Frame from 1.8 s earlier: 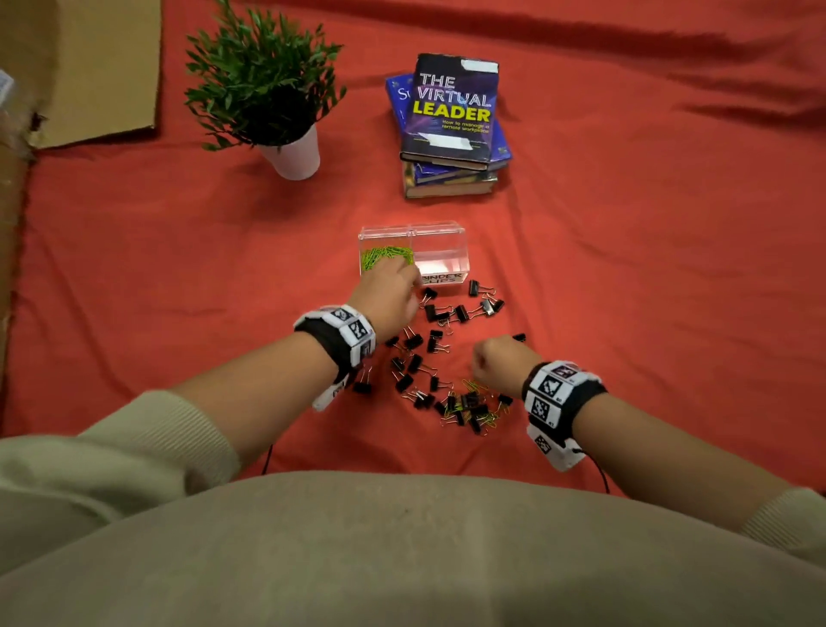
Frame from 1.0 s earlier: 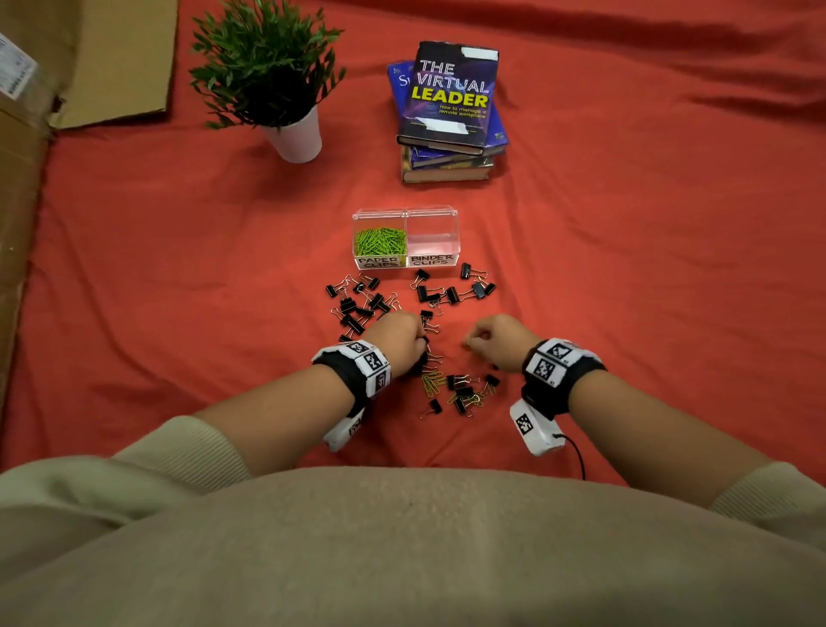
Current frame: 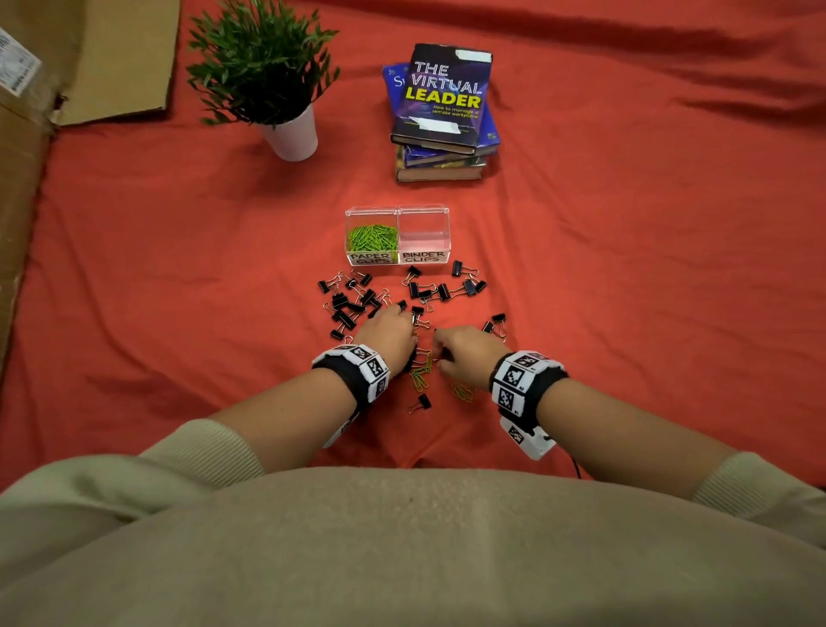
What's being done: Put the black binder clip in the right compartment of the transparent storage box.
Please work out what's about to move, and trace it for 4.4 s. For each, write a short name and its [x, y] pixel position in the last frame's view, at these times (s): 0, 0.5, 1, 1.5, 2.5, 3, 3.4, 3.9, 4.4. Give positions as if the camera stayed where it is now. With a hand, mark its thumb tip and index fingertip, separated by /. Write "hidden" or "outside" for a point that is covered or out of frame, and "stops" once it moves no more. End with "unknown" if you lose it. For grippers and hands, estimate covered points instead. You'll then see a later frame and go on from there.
bunch of green paper clips: [462, 392] [462, 392] [462, 392] [462, 392] [462, 392] [462, 392] [461, 389] [459, 386] [441, 357]
left hand: [414, 335]/[407, 324] [408, 337]/[414, 334] [409, 378]/[422, 366] [414, 367]/[413, 362] [422, 324]/[428, 338] [443, 347]/[437, 339] [460, 387]/[461, 366] [428, 347]/[420, 351] [376, 243]/[375, 246]
right hand: [442, 360]/[438, 352] [443, 364]/[431, 356] [444, 358]/[446, 360] [471, 330]/[459, 337] [476, 328]/[475, 331] [485, 348]/[482, 344] [478, 373]/[493, 375] [468, 382]/[477, 370] [458, 379]/[456, 379]

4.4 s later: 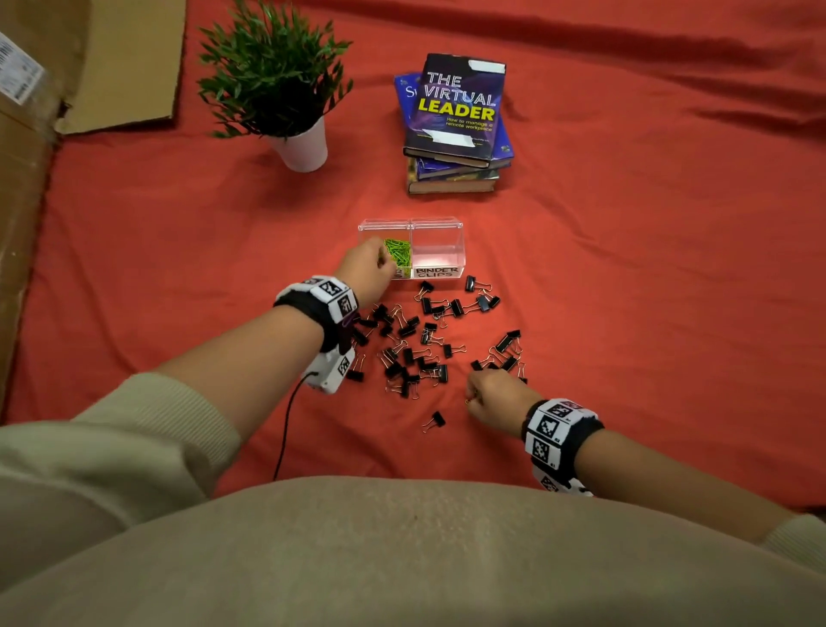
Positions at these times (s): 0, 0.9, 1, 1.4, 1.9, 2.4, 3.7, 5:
bunch of green paper clips: [457, 377] [422, 319] [412, 304] [375, 248] hidden hidden hidden hidden
left hand: [391, 260]/[389, 264] [366, 353]/[367, 338] [362, 360]/[364, 342] [356, 339]/[357, 327] [341, 312]/[335, 304] [338, 311]/[335, 303] [342, 323]/[353, 315] [419, 264]/[422, 256]
right hand: [473, 399]/[471, 397] [424, 315]/[432, 324] [392, 268]/[402, 278] [386, 252]/[372, 246] [408, 300]/[404, 297] [382, 256]/[389, 258] [429, 255]/[425, 249] [481, 244]/[471, 239]

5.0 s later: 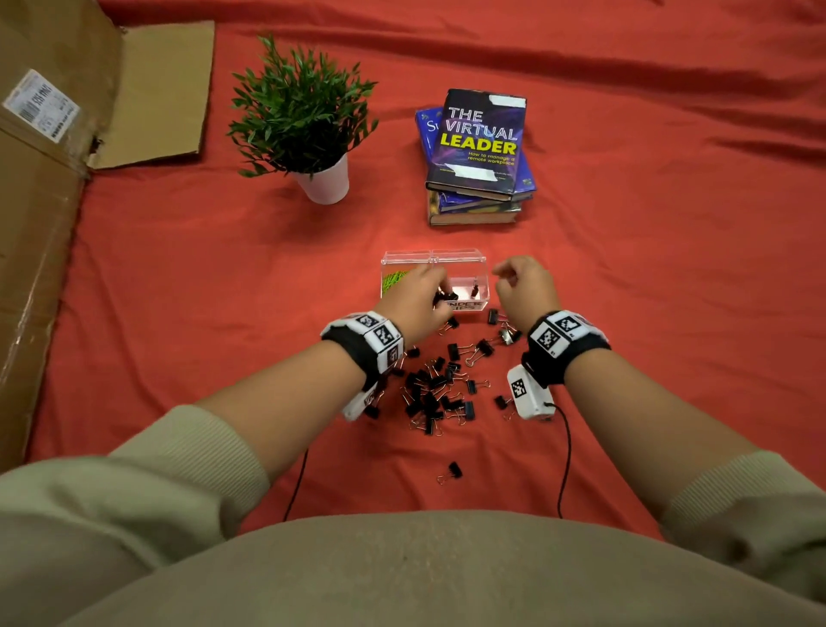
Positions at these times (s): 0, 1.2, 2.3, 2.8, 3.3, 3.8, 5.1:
bunch of black binder clips: hidden hidden hidden [471, 396] [466, 402] [478, 357] hidden
left hand: [444, 302]/[447, 293] [436, 356]/[437, 344] [455, 290]/[462, 287] [460, 359]/[466, 346] [439, 376]/[446, 367] [437, 372]/[437, 363] [455, 382]/[461, 362]
right hand: [506, 280]/[496, 274] [470, 340]/[473, 328] [501, 293]/[490, 291] [472, 409]/[462, 384] [470, 410]/[465, 391] [471, 372]/[481, 362] [497, 416]/[496, 371]

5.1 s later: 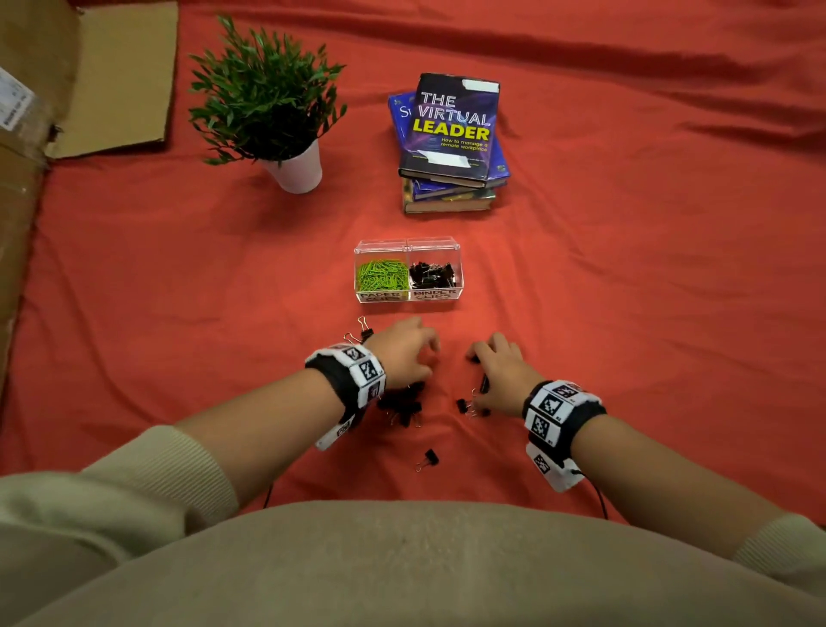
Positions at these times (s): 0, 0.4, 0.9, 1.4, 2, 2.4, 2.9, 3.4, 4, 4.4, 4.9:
black binder clip: hidden hidden [517, 406] [517, 406] [517, 406] [517, 406] [517, 406] [517, 406] [517, 406] [517, 406] [461, 401]
bunch of black binder clips: hidden hidden [462, 393] [462, 393] [471, 392] [481, 391] [480, 391] [481, 396] [451, 263] hidden hidden
left hand: [430, 370]/[436, 351] [414, 393]/[416, 371] [407, 380]/[412, 374] [431, 309]/[438, 301] [455, 412]/[453, 378] [442, 398]/[444, 377] [442, 391]/[441, 378] [439, 327]/[443, 324] [432, 279]/[428, 277] [412, 369]/[414, 357] [391, 362]/[398, 350]
right hand: [473, 402]/[472, 358] [460, 388]/[457, 385] [447, 282]/[447, 279] [467, 300]/[456, 296] [479, 402]/[472, 385] [486, 401]/[477, 393] [484, 400]/[475, 392] [484, 405]/[477, 394] [458, 271]/[448, 267] [476, 321]/[471, 323] [464, 408]/[456, 395]

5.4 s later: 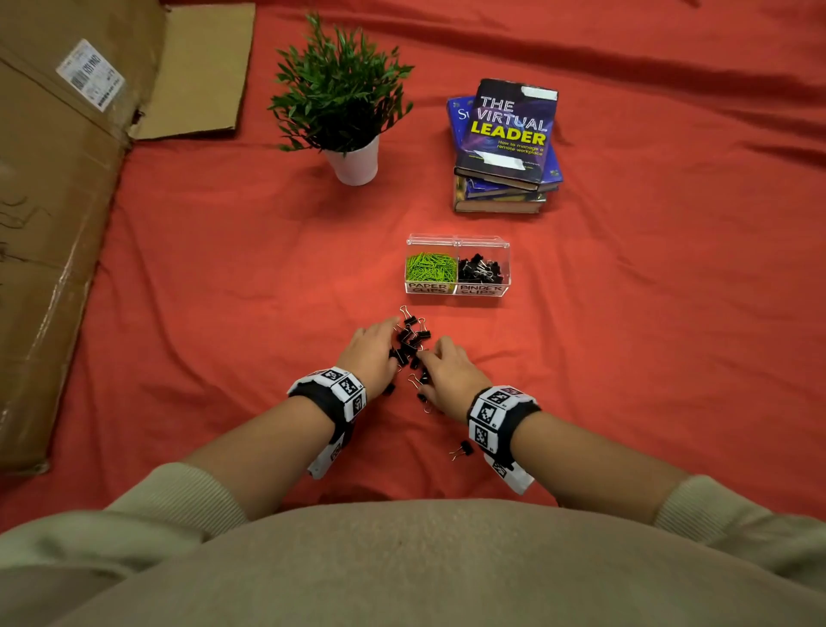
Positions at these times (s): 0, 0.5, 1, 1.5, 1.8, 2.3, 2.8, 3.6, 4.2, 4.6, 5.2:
black binder clip: [410, 319] [410, 319] [410, 319] [410, 319] [410, 319] [410, 319] [410, 319] [410, 319] [406, 325] [458, 284] hidden
bunch of black binder clips: [423, 371] [442, 365] [485, 265] hidden hidden hidden hidden hidden hidden hidden hidden
bunch of black binder clips: hidden [403, 349] [407, 346] [398, 335] [417, 305] [486, 268] hidden hidden hidden hidden hidden
black binder clip: hidden hidden [422, 353] [425, 353] [465, 349] [511, 265] [482, 272] hidden hidden hidden hidden
bunch of black binder clips: hidden hidden hidden hidden hidden hidden hidden [391, 383] [387, 374] [392, 369] [395, 363]
left hand: [390, 359]/[398, 319] [401, 356]/[402, 337] [400, 346]/[396, 338] [390, 336]/[399, 332] [423, 307]/[433, 304] [476, 273]/[484, 260] [439, 284]/[448, 281] [396, 355]/[389, 346] [383, 371]/[384, 360] [385, 374]/[382, 367] [390, 367]/[395, 360]
right hand: [422, 389]/[422, 356] [442, 375]/[440, 365] [481, 271]/[480, 261] [434, 358]/[422, 346] [463, 359]/[455, 347] [507, 278]/[503, 264] [486, 281]/[472, 265] [421, 372]/[414, 359] [415, 330]/[414, 323] [453, 293]/[450, 287] [424, 403]/[423, 368]

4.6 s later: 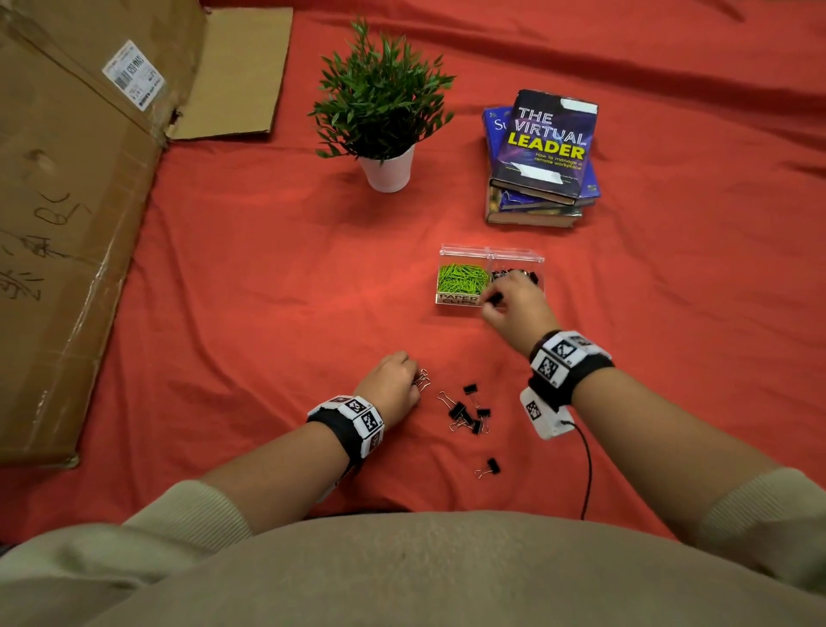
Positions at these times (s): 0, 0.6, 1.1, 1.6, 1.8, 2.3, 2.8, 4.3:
black binder clip: [493, 467] [493, 467] [493, 467] [493, 467] [493, 467] [493, 467] [493, 467] [499, 437]
bunch of black binder clips: [419, 380] [423, 374] [476, 288] [521, 280] hidden hidden hidden hidden
bunch of black binder clips: [458, 411] [458, 409] [488, 380] [541, 283] [525, 285] hidden hidden hidden
left hand: [413, 385]/[410, 377] [418, 379]/[423, 372] [484, 296]/[484, 290] [513, 277]/[512, 275] [508, 275]/[513, 264] [432, 394]/[425, 375] [482, 410]/[481, 392] [514, 279]/[506, 266]
right hand: [486, 306]/[483, 301] [453, 417]/[451, 381] [486, 389]/[490, 378] [540, 295]/[551, 288] [532, 290]/[536, 281] [496, 418]/[488, 378] [515, 402]/[508, 397] [497, 443]/[495, 435]

